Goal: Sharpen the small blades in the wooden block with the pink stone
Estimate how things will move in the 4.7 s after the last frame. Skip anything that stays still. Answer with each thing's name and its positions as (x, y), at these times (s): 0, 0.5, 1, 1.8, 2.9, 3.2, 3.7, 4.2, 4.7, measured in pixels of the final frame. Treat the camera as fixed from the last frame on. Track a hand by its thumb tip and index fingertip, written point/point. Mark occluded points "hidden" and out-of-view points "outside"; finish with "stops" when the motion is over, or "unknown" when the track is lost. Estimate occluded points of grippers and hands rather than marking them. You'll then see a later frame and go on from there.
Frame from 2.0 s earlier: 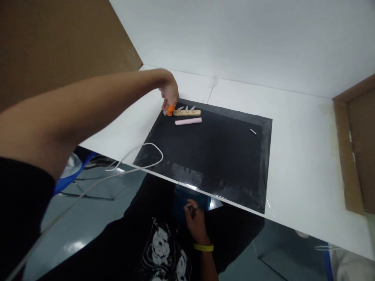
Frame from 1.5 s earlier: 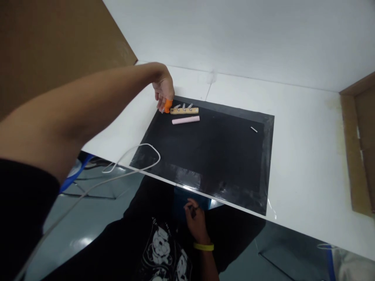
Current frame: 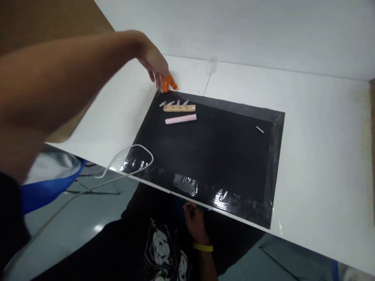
small metal rod: (260, 130) (260, 130) (260, 130) (260, 130) (257, 132) (257, 133) (256, 141) (255, 151) (254, 164)
left hand: (172, 87)/(165, 90) (149, 100)/(156, 98) (173, 114)/(173, 109) (168, 113)/(170, 110) (171, 118)/(168, 112) (168, 115)/(170, 114) (169, 116)/(169, 115) (168, 115)/(168, 116) (92, 165)/(97, 161)
right hand: (184, 207)/(184, 208) (189, 206)/(190, 208) (211, 204)/(211, 189) (257, 131)/(258, 132) (256, 134)/(257, 135) (257, 134)/(257, 136) (256, 134)/(259, 134) (261, 138)/(257, 135) (249, 167)/(257, 161)

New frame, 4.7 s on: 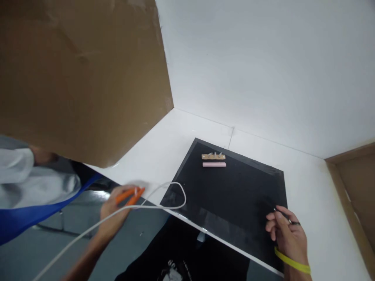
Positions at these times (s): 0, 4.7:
small metal rod: (275, 210) (240, 280)
left hand: (142, 193)/(142, 190) (220, 245)/(217, 230)
right hand: (275, 212)/(276, 207) outside

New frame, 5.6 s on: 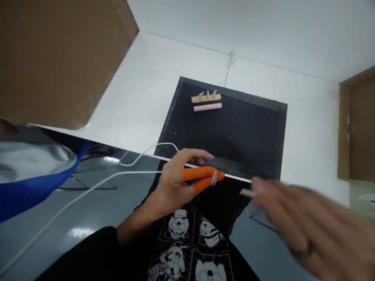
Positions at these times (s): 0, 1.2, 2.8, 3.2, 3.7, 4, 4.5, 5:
small metal rod: (247, 193) (240, 181) hidden (246, 192) (227, 199) (210, 222) (220, 213) (234, 196)

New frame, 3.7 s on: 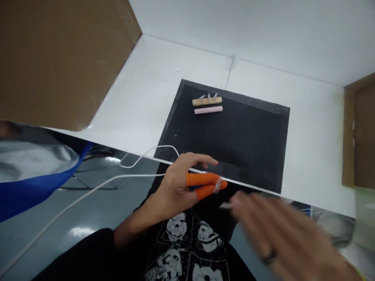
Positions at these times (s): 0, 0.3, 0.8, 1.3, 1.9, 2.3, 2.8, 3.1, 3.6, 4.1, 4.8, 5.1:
small metal rod: (227, 206) (208, 231) (218, 221) (233, 204) (224, 211) (242, 191) (224, 209) (212, 221) (222, 212) (242, 186) (229, 173) (229, 170)
small translucent tube-like blade: (218, 186) (218, 184) (217, 184) (220, 185) (218, 185) (218, 184) (219, 186) (219, 188) (219, 187) (216, 175) (196, 100) (195, 98)
left hand: (219, 183)/(218, 170) (219, 181)/(218, 169) (217, 181)/(217, 165) (219, 183)/(219, 166) (219, 181)/(219, 167) (219, 182)/(220, 169) (219, 183)/(220, 170) (220, 184)/(220, 176) (219, 183)/(220, 172) (214, 170)/(214, 157) (196, 105)/(193, 99) (198, 106)/(194, 98)
right hand: (255, 232)/(235, 208) (252, 248)/(226, 217) (258, 242)/(232, 214) (253, 237)/(230, 211) (254, 240)/(229, 210) (256, 241)/(230, 208) unknown

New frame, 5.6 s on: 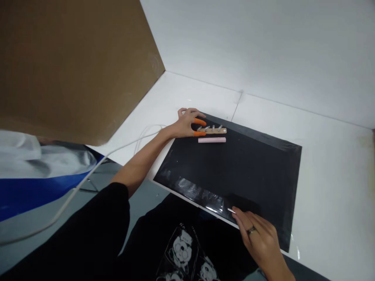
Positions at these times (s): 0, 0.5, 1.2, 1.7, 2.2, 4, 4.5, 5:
small metal rod: (231, 211) (223, 211) (219, 219) (218, 218) (223, 218) (220, 259) (212, 266) (222, 273)
small translucent tube-like blade: (207, 127) hidden hidden (215, 174) (214, 175) (227, 225) (229, 228) (227, 229)
left hand: (205, 135)/(206, 130) (210, 132)/(208, 132) (209, 151)/(207, 151) (217, 175)/(214, 176) (213, 179)/(213, 177) (228, 220)/(223, 219) (230, 222)/(224, 217) (230, 223)/(222, 214)
right hand: (238, 216)/(233, 209) (229, 217)/(224, 210) (225, 224)/(218, 217) (226, 226)/(219, 219) (228, 227)/(224, 219) outside/(243, 259) outside/(225, 277) outside

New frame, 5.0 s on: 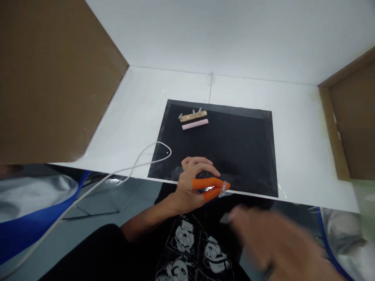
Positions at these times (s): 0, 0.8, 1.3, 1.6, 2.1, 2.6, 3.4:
small metal rod: (226, 219) (204, 256) (203, 265) (203, 270) (206, 257) (206, 256) (209, 258)
right hand: (252, 235)/(231, 222) (255, 257)/(226, 240) (236, 252)/(224, 238) (233, 257)/(224, 243) (246, 249)/(224, 234) (235, 256)/(224, 235) (268, 253)/(231, 237)

